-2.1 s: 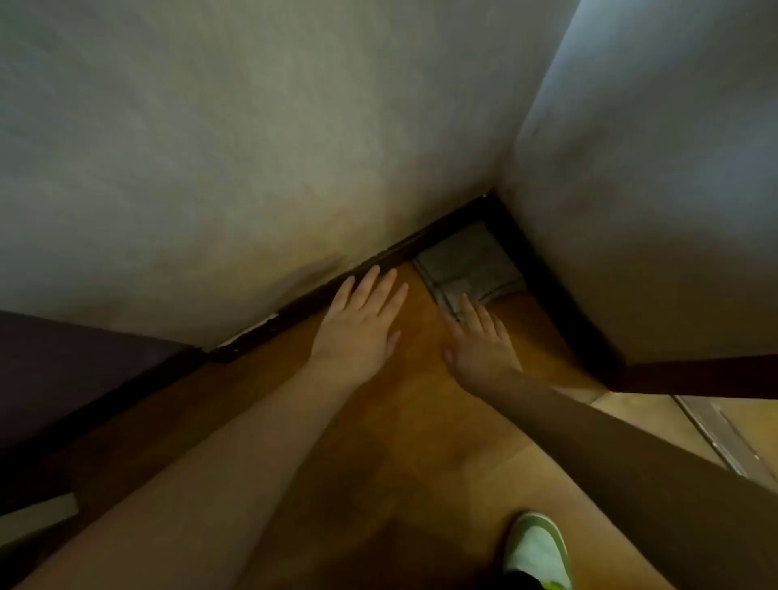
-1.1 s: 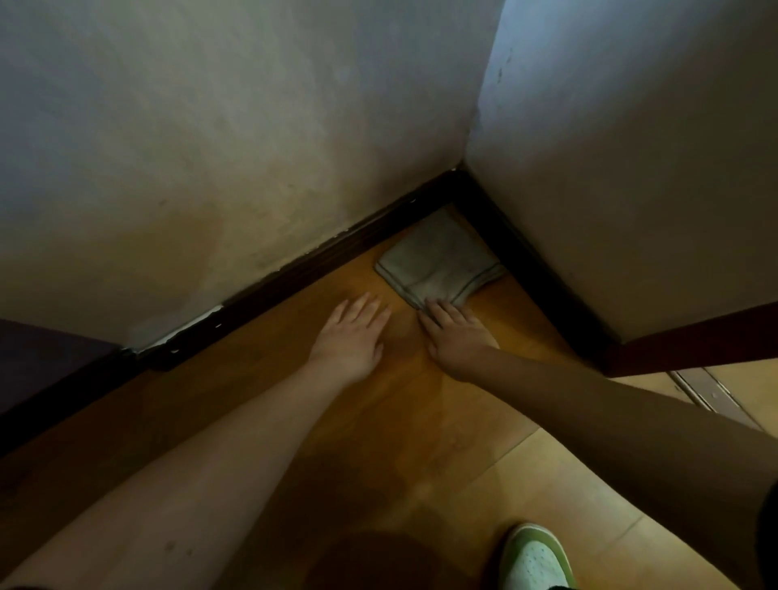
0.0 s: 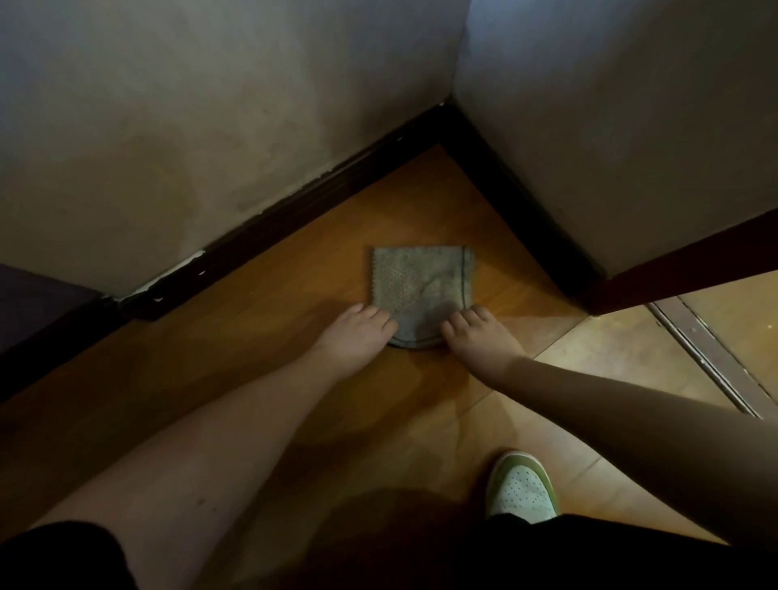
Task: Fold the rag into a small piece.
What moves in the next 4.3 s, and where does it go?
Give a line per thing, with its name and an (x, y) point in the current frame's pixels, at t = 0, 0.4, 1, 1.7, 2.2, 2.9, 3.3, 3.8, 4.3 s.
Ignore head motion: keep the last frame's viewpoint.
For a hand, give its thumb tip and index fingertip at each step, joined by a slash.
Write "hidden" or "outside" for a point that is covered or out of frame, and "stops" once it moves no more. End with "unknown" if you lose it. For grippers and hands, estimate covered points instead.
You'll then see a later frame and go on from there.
gray textured rag: (422, 293) (427, 309) (418, 303) (423, 301) (429, 292) (448, 276) (437, 261) (440, 268) (434, 261)
left hand: (379, 331)/(394, 320) (384, 351)/(389, 336) (379, 297)/(373, 290) (377, 285)/(366, 279) (402, 272)/(400, 251) (423, 232)/(437, 252) (421, 257)/(427, 238) (405, 256)/(423, 247) (429, 279)/(427, 247)
right hand: (466, 344)/(458, 334) (456, 352)/(455, 336) (458, 301)/(463, 293) (452, 292)/(471, 273) (461, 314)/(459, 288) (453, 266)/(448, 254) (456, 269)/(450, 247) (462, 254)/(445, 255) (444, 266)/(443, 250)

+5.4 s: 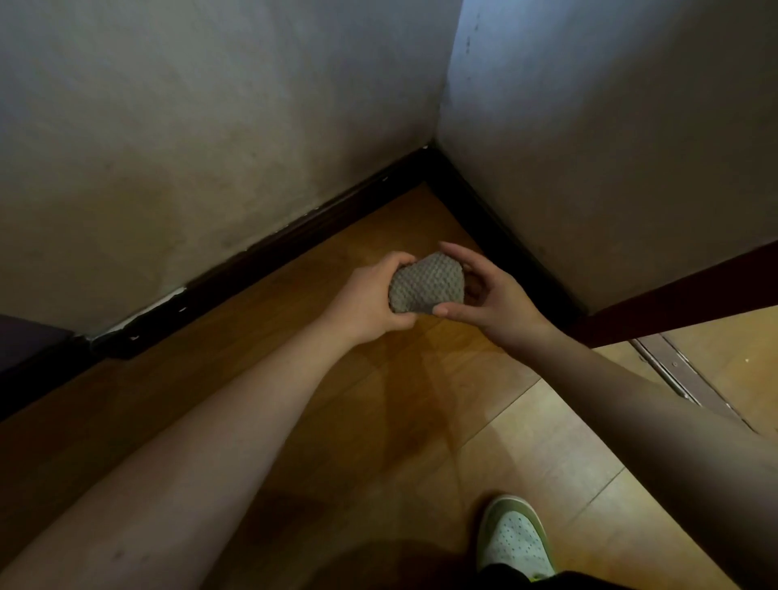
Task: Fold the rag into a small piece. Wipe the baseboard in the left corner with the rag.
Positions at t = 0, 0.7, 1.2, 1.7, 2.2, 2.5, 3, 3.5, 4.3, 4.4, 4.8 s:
gray textured rag: (427, 283) (424, 320) (442, 259) (404, 284) (357, 291) (287, 298) (108, 391) (23, 482) outside outside outside
left hand: (420, 316)/(416, 260) (409, 343)/(418, 311) (420, 259)/(412, 248) (424, 298)/(412, 271) (374, 315)/(353, 279) (298, 320)/(283, 293) (130, 405)/(88, 393) (53, 490)/outside (19, 495)/outside (22, 491)/outside outside
right hand: (436, 305)/(440, 247) (425, 346)/(433, 319) (436, 290)/(466, 254) (442, 267)/(445, 241) (365, 307)/(368, 278) (301, 306)/(296, 281) (218, 390)/(202, 352) (210, 403)/(201, 371) (220, 401)/(200, 370) (220, 400)/(199, 370) (204, 399)/(195, 369)

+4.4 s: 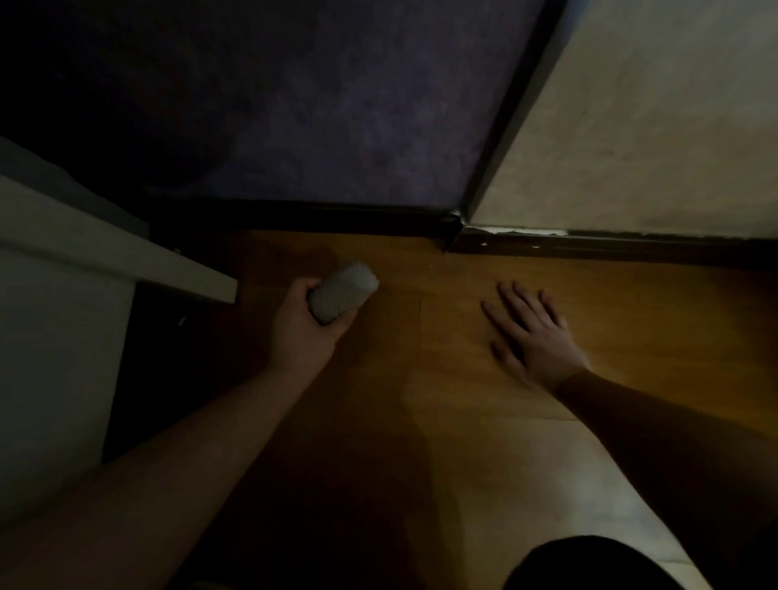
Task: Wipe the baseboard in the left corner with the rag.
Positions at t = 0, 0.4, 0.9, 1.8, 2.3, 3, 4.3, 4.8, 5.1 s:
gray textured rag: (343, 292) (301, 264) (286, 244) (429, 254) (271, 258) (405, 235) (258, 219) (336, 217) (443, 235)
left hand: (356, 311)/(326, 287) (314, 280)/(282, 263) (296, 251)/(275, 243) (440, 274)/(420, 247) (295, 274)/(264, 258) (429, 247)/(394, 223) (271, 224)/(238, 214) (359, 226)/(316, 208) (457, 252)/(431, 218)

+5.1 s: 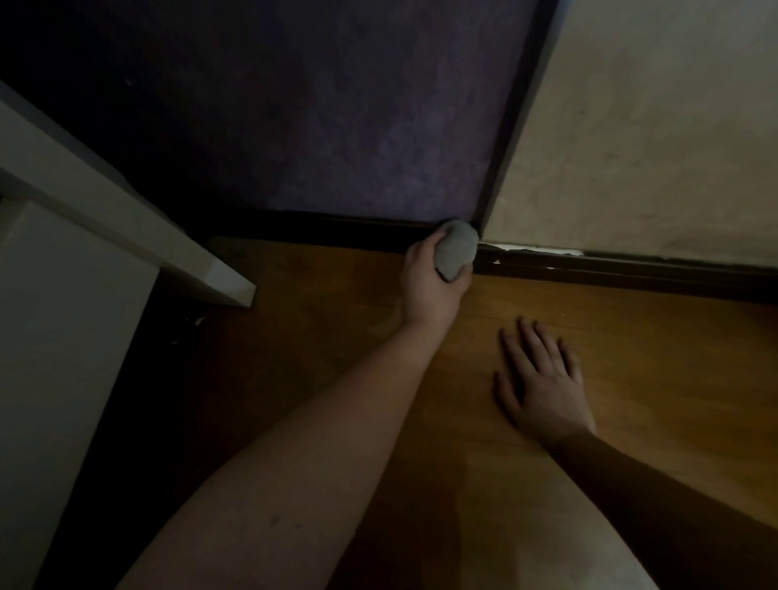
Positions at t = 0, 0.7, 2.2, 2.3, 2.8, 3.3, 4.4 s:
gray textured rag: (455, 249) (479, 309) outside outside outside outside (602, 297)
left hand: (468, 267)/(444, 233) (483, 337)/(472, 286) outside outside outside outside (607, 311)/(582, 283)
right hand: (499, 371)/(509, 328) (497, 381)/(510, 326) outside outside outside outside outside

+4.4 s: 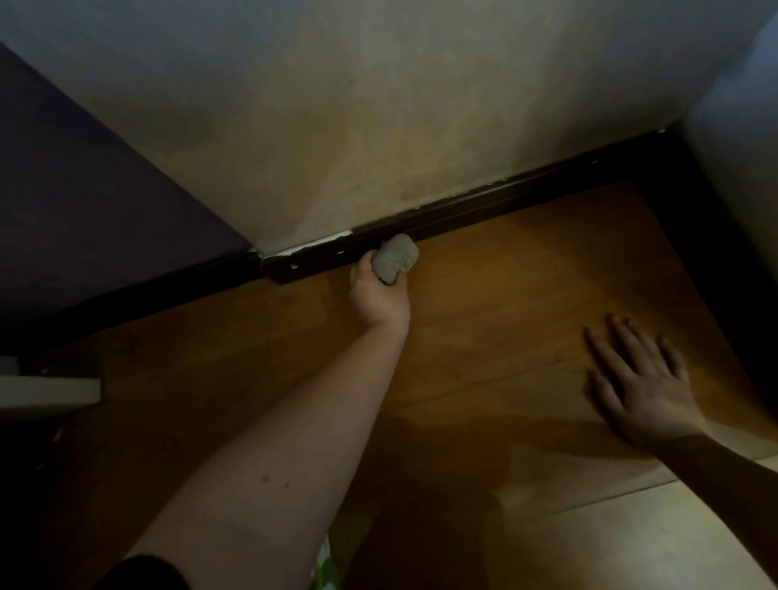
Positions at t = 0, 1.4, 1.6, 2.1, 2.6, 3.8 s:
gray textured rag: (394, 258) (273, 297) (347, 290) (506, 263) (651, 188) (533, 200)
left hand: (400, 268)/(375, 253) (285, 311)/(260, 296) (354, 308)/(332, 282) (507, 279)/(491, 243) (643, 207)/(633, 165) (532, 211)/(513, 187)
right hand: (592, 372)/(595, 330) (509, 400)/(508, 353) (508, 399)/(507, 352) (597, 359)/(609, 321) (597, 361)/(617, 320) (598, 362)/(617, 322)

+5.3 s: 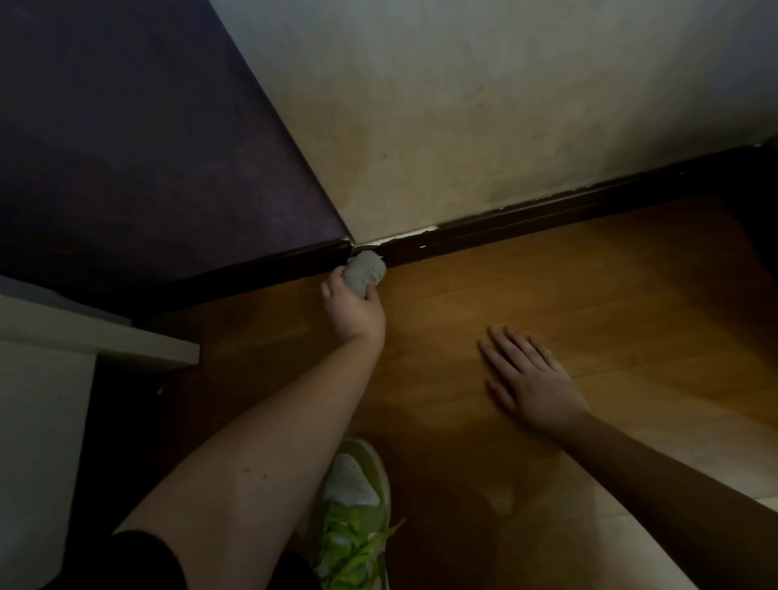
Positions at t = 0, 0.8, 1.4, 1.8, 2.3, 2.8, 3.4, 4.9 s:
gray textured rag: (363, 273) (657, 220) outside (733, 163) (624, 190) (514, 216) (370, 258) (698, 223)
left hand: (370, 284)/(346, 269) (656, 235)/(643, 202) outside/(757, 145) (721, 183)/(707, 158) (623, 199)/(603, 185) (517, 225)/(493, 215) (375, 270)/(354, 258) (697, 240)/(684, 205)
right hand: (489, 378)/(484, 336) (636, 353)/(658, 315) (642, 355)/(662, 317) (643, 355)/(659, 318) (645, 357)/(659, 319) (637, 354)/(648, 320) (515, 375)/(510, 333) (708, 439)/(747, 407)

